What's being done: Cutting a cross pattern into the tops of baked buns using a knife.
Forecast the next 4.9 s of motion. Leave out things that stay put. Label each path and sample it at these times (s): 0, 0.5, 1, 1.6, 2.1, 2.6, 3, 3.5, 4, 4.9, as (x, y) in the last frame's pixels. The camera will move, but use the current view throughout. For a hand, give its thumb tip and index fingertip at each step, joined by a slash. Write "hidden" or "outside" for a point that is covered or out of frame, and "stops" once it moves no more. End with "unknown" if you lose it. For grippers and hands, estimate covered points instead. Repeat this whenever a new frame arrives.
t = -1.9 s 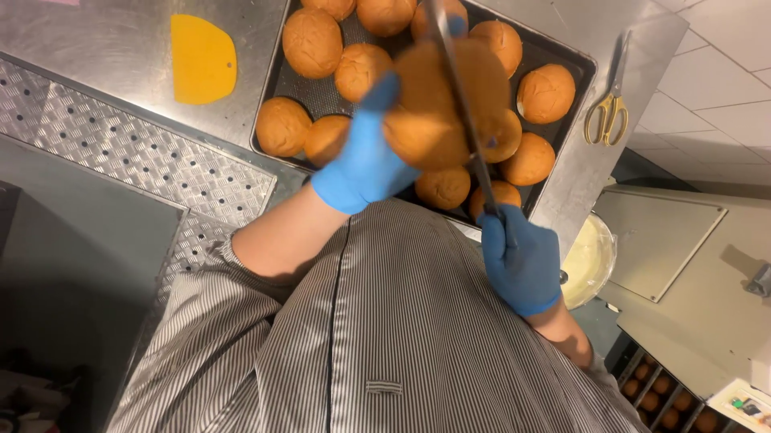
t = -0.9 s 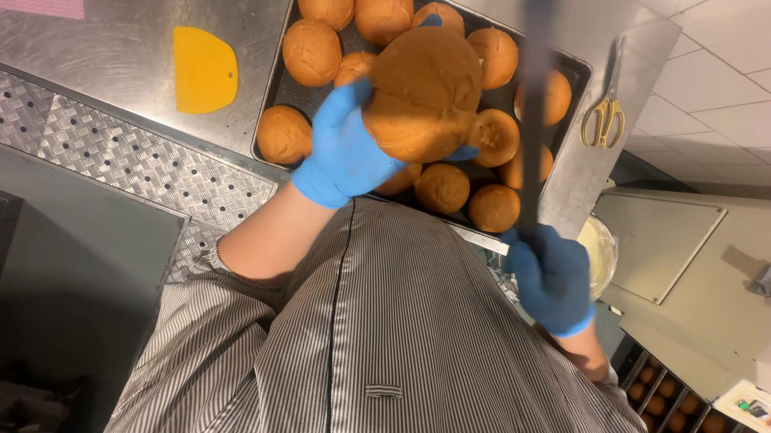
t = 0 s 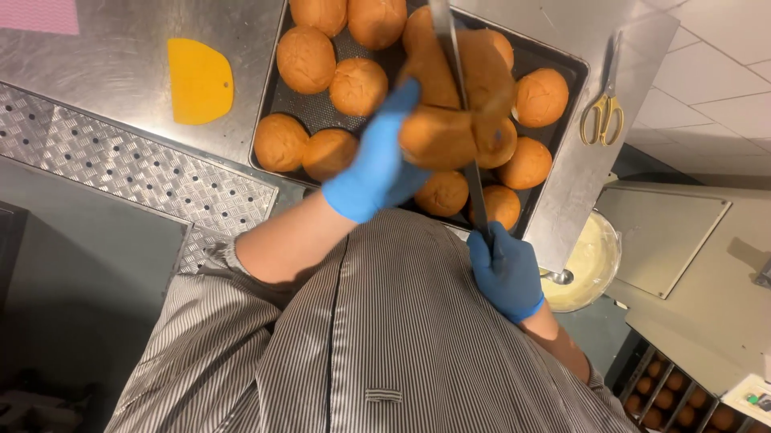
long serrated knife: (464, 114) (469, 113) (530, 105) (600, 136) (466, 134) (469, 133) (456, 122) (486, 148) (465, 134) (437, 147)
round baked bun: (454, 102) (470, 116) (419, 92) (405, 94) stops
round baked bun: (498, 142) (498, 142) (498, 142) (485, 124) (450, 114) (460, 147) (456, 136) (433, 118) (448, 119) (435, 134)
left hand: (413, 87)/(458, 83) (436, 106)/(470, 91) (400, 74)/(400, 62) (477, 155)/(494, 101) (406, 100)/(461, 90) (421, 136)/(467, 120) (411, 127)/(463, 105) (383, 84)/(450, 73) (398, 104)/(451, 91) (377, 98)/(437, 96)
right hand: (473, 234)/(478, 234) (468, 212)/(475, 219) (497, 148)/(509, 145) (553, 156)/(537, 163) (476, 223)/(481, 221) (469, 220)/(476, 218) (467, 225)/(475, 227) (496, 245)/(501, 241) (475, 237)/(480, 237) (486, 227)/(499, 219)

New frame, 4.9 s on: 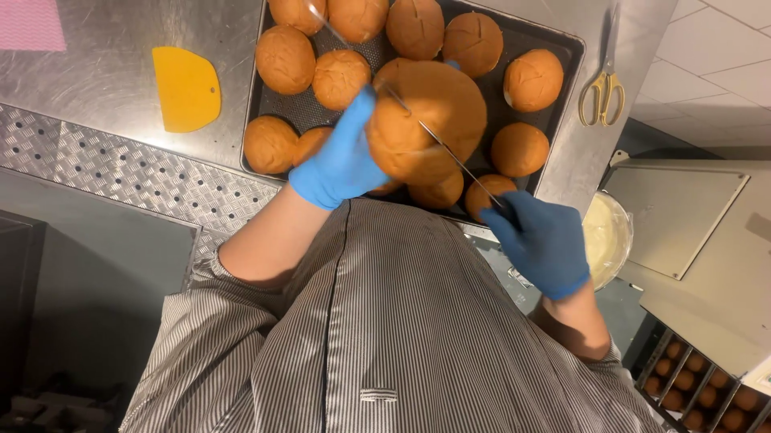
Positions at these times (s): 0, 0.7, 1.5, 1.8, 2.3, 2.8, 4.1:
long serrated knife: (431, 135) (454, 122) (474, 106) (497, 129) (613, 128) (609, 126) (442, 125)
round baked bun: (426, 121) (428, 85) (475, 110) (493, 99) (470, 98) (460, 103) hidden
round baked bun: (519, 150) (519, 150) (519, 150) (519, 150) (519, 150) (543, 127) (420, 107)
left hand: (363, 88)/(426, 82) (378, 72)/(427, 67) (432, 80)/(484, 75) (477, 95)/(468, 53) (475, 92)/(475, 58) (511, 148)/(539, 96) (369, 117)/(434, 95)
right hand: (486, 213)/(500, 204) (480, 237)/(488, 233) (481, 219)/(490, 221) (499, 199)/(505, 203) (566, 156)/(557, 162) (572, 144)/(564, 137) (466, 236)/(473, 236)

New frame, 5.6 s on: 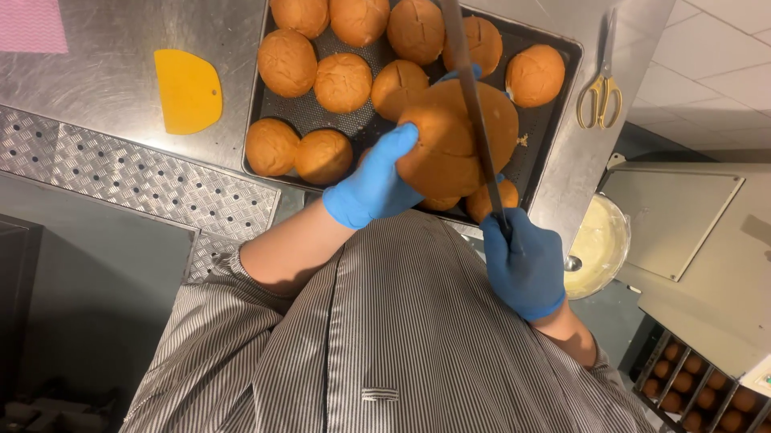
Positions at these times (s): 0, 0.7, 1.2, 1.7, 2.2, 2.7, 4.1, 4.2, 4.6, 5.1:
long serrated knife: (478, 120) (445, 122) (484, 123) (469, 117) (493, 148) (593, 137) (507, 88) (475, 86) (496, 100) (546, 145)
round baked bun: (457, 137) (442, 129) (435, 117) (462, 123) (482, 81) (520, 128) (502, 120) stops
round baked bun: (272, 147) (272, 147) (272, 147) (272, 147) (272, 147) (272, 147) (272, 143) (284, 141) (356, 135) (414, 175)
round baked bun: (323, 156) (323, 156) (323, 156) (323, 156) (323, 156) (323, 156) (327, 140) (337, 139) (421, 133) (481, 181)
left hand: (409, 129)/(460, 108) (377, 116)/(438, 77) (380, 96)/(438, 83) (413, 119)/(451, 100) (451, 85)/(463, 54) (517, 124)/(513, 84) (259, 141)/(273, 129) (267, 140)/(289, 125) (350, 145)/(348, 110) (386, 173)/(422, 137)
right hand: (489, 224)/(493, 220) (478, 236)/(481, 231) (496, 233)/(493, 223) (480, 230)/(482, 227) (491, 208)/(495, 210) (544, 178)/(533, 182) (470, 136)/(463, 138) (444, 133)/(441, 131) (464, 124)/(453, 129) (515, 174)/(501, 163)

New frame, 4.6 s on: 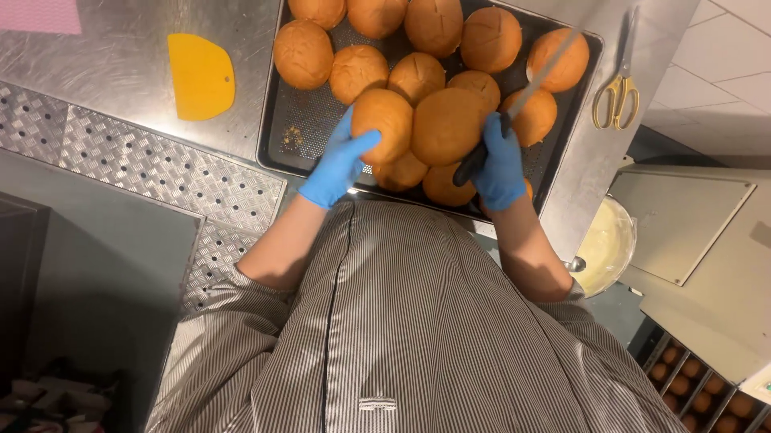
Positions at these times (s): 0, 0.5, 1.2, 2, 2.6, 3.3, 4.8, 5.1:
long serrated knife: (526, 94) (575, 141) (547, 102) (463, 116) (455, 115) (485, 119) (442, 104) (489, 131)
round baked bun: (382, 125) (445, 167) (431, 94) (462, 125) (463, 128) (423, 104) (470, 146) (423, 102)
round baked bun: (448, 125) (504, 177) (505, 162) stops
left hand: (375, 135)/(372, 100) (418, 163)/(451, 129) (374, 67)/(439, 49) (419, 112)/(458, 99) (408, 136)/(458, 99) (355, 68)/(435, 59) (417, 147)/(470, 125) (364, 83)/(434, 69)
right hand: (492, 118)/(480, 122) (541, 170)/(527, 159) (528, 182)/(529, 185) (484, 213)/(496, 207) (474, 198)/(488, 196) (502, 220)/(511, 213) (484, 216)/(495, 212) (519, 231)/(521, 221)

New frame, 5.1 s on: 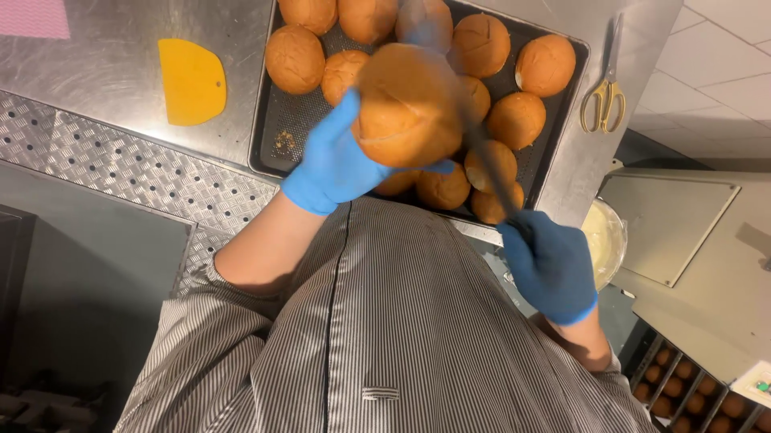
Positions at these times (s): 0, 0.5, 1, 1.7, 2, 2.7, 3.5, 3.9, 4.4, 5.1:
long serrated knife: (473, 135) (451, 117) (434, 118) (444, 120) (445, 116) (402, 115) (367, 121) (369, 124) (472, 105) (512, 103)
round baked bun: (407, 106) (422, 114) (411, 86) (416, 115) (412, 133) (350, 102) (291, 100) (288, 108) (294, 117) (253, 139)
round baked bun: (396, 180) (396, 180) (396, 180) (396, 180) (396, 180) (396, 180) (396, 180) (396, 180) (396, 180) (405, 145)
left hand: (349, 88)/(418, 75) (383, 89)/(428, 67) (354, 68)/(389, 68) (381, 85)/(430, 70) (399, 118)/(443, 106) (371, 116)/(353, 71) (312, 117)/(287, 83) (320, 114)/(306, 84) (280, 114)/(277, 97) (407, 177)/(404, 116)
right hand: (504, 233)/(506, 222) (471, 214)/(482, 209) (473, 227)/(482, 220) (463, 216)/(472, 213) (464, 218)/(472, 213) (449, 195)/(456, 198) (424, 203)/(433, 198) (423, 209)/(436, 206) (489, 189)/(484, 194) (489, 158)/(483, 156)

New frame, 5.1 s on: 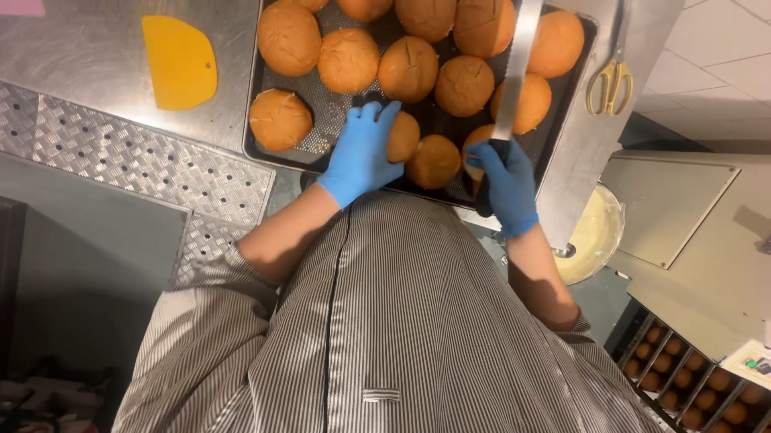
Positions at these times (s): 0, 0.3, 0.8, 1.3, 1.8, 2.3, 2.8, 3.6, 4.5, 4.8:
long serrated knife: (511, 90) (507, 88) (421, 74) (533, 60) (569, 58) (430, 86) (415, 90) (403, 94) (429, 96) (433, 90)
round baked bun: (396, 136) (439, 130) (333, 77) (298, 88) (309, 109) (376, 85) (391, 114) (386, 119) (394, 104) (418, 125)
round baked bun: (432, 161) (417, 147) (397, 129) (485, 114) (495, 123) stops
left hand: (400, 167)/(398, 104) (441, 146)/(428, 93) (300, 78)/(345, 69) (241, 85)/(303, 56) (222, 90)/(311, 27) (345, 85)/(409, 58) (362, 121)/(418, 83) (334, 117)/(403, 93) (350, 79)/(416, 48) (380, 105)/(431, 87)
right hand: (486, 148)/(479, 146) (480, 125)/(473, 122) (404, 137)/(420, 112) (482, 130)/(510, 118) (542, 153)/(538, 149) (466, 206)/(470, 195) (459, 212)/(469, 204) (464, 211)/(470, 206) (464, 206)/(473, 199) (460, 207)/(469, 198)

